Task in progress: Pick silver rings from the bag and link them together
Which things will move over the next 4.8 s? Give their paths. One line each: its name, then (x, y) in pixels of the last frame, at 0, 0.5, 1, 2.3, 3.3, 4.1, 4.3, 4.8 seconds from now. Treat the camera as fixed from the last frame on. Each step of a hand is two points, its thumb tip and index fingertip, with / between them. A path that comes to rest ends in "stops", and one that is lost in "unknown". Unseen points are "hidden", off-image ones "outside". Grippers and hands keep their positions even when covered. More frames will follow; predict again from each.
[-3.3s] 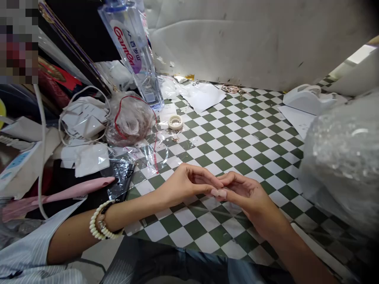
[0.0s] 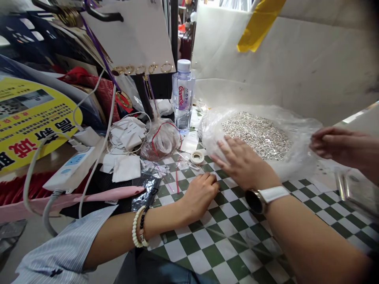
small silver ring clasp: hidden hidden hidden hidden hidden (248, 193) (243, 222) (243, 223)
left hand: (213, 187)/(214, 190) (212, 184)/(213, 188) (214, 183)/(220, 183) (226, 179)/(235, 169) (232, 176)/(239, 169) (251, 196)/(247, 198) (242, 219)/(241, 221) (242, 224)/(238, 221)

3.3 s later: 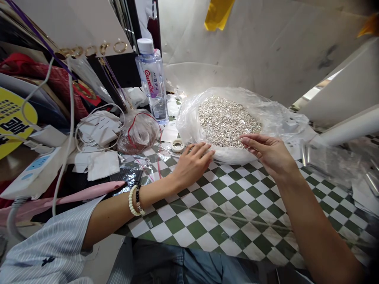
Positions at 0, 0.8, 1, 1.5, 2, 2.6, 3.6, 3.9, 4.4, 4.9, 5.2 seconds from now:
small silver ring clasp: hidden (224, 170) (223, 196) (223, 197) (223, 198) (222, 188) stops
left hand: (210, 157)/(216, 150) (226, 172)/(224, 174) (221, 194)/(221, 196) (222, 198)/(219, 196) (221, 199)/(219, 197) (217, 196)/(221, 191) (229, 204)/(229, 196) (229, 198)/(226, 198) (225, 192)/(223, 194) stops
right hand: (240, 139)/(241, 137) (229, 135)/(228, 133) (226, 129)/(223, 129) (234, 127)/(236, 127) (238, 132)/(240, 129) (238, 167)/(238, 163) (235, 131)/(235, 134) (224, 135)/(227, 138) (235, 130)/(235, 131) (220, 134)/(223, 138) (227, 133)/(231, 136)

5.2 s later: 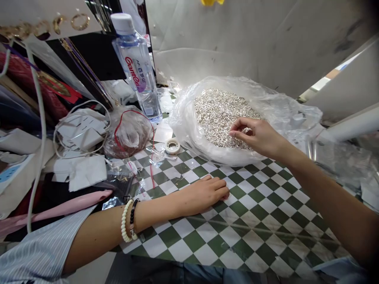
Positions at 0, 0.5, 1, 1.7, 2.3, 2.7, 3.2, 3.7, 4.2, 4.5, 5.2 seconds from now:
small silver ring: hidden hidden (240, 131) (231, 163) (222, 170) (223, 178) stops
left hand: (223, 196)/(223, 200) (221, 197)/(223, 200) (223, 197)/(223, 201) (216, 167)/(219, 158) (221, 171)/(220, 173) (225, 178)/(224, 179) (224, 184)/(228, 183) (224, 176)/(224, 179) (225, 175)/(223, 178) (226, 176)/(226, 177) (227, 176)/(223, 180)
right hand: (227, 131)/(232, 135) (238, 132)/(238, 127) (240, 129)/(240, 126) (235, 163)/(233, 155) (226, 177)/(226, 167) (229, 177)/(228, 179) (228, 180)/(231, 189) (219, 188)/(228, 181) (227, 180)/(226, 175) (227, 178)/(229, 179) (225, 180)/(227, 181)

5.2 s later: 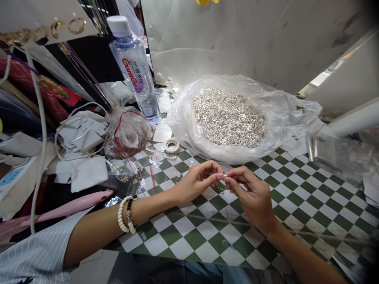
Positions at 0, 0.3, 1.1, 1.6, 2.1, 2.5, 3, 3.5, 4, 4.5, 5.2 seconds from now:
small silver ring clasp: (221, 192) (221, 192) (221, 192) (221, 192) (221, 193) (223, 190) (212, 164) (214, 163) (224, 173) (227, 174) (225, 170)
small silver ring: (224, 176) (223, 177) (224, 173) (236, 165) (234, 167) (242, 158) (245, 135) hidden hidden hidden hidden
left hand: (226, 173)/(222, 177) (226, 172)/(223, 179) (222, 173)/(223, 177) (224, 187)/(221, 187) (224, 190)/(220, 189) (223, 190)/(221, 192) (214, 159)/(216, 158) (216, 163)/(220, 161) (223, 172)/(221, 172) (228, 170)/(223, 172) (226, 167)/(221, 169)
right hand: (224, 178)/(226, 178) (224, 179)/(223, 173) (229, 175)/(227, 175) (240, 169)/(236, 163) (236, 167)/(239, 169) (243, 159)/(246, 154) (246, 135)/(246, 129) (243, 133)/(244, 125) (247, 133)/(245, 130) (244, 125)/(241, 122) (243, 123)/(240, 118)

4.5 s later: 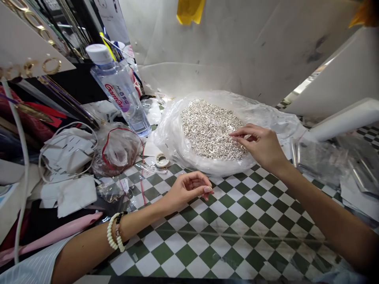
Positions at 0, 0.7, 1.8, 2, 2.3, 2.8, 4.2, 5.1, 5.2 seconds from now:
small silver ring clasp: (212, 192) (211, 187) (208, 187) (207, 186) (207, 186) (207, 186) (203, 176) stops
left hand: (213, 188)/(210, 188) (212, 184)/(209, 185) (211, 182)/(207, 182) (211, 182)/(207, 183) (210, 182)/(207, 183) (210, 183)/(208, 182) (204, 177)/(206, 171) stops
right hand: (229, 140)/(227, 136) (228, 137)/(226, 132) (226, 132)/(227, 129) (229, 128)/(229, 117) (224, 129)/(229, 124) (226, 128)/(224, 125) (213, 189)/(203, 189) (227, 144)/(231, 145) (226, 144)/(232, 146)

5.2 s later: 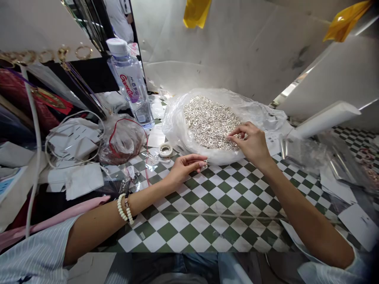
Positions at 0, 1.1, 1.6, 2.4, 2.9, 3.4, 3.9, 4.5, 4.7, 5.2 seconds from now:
small silver ring clasp: (205, 163) (206, 164) (207, 166) (209, 172) (210, 173) (211, 175) (209, 179) (209, 179) (208, 169) (206, 167)
small silver ring: (204, 168) (206, 168) (207, 170) (209, 176) hidden hidden hidden hidden hidden hidden
small silver ring: hidden (218, 168) (215, 173) (213, 180) (215, 176) (214, 175) (212, 179) (213, 178) hidden hidden
left hand: (207, 162)/(208, 158) (208, 164)/(209, 158) (211, 165)/(211, 160) (210, 172)/(213, 169) (211, 173)/(213, 169) (213, 175)/(213, 172) (213, 176)/(214, 175) (215, 177)/(214, 173) (211, 171)/(210, 165) (209, 167)/(205, 164)
right hand: (226, 135)/(230, 137) (220, 171)/(221, 166) (217, 172)/(215, 172) (216, 178)/(215, 173) (217, 176)/(218, 174) (217, 175)/(216, 173) (216, 178)/(227, 181) (216, 180)/(225, 180) (215, 179)/(222, 179) (214, 178)/(220, 180)

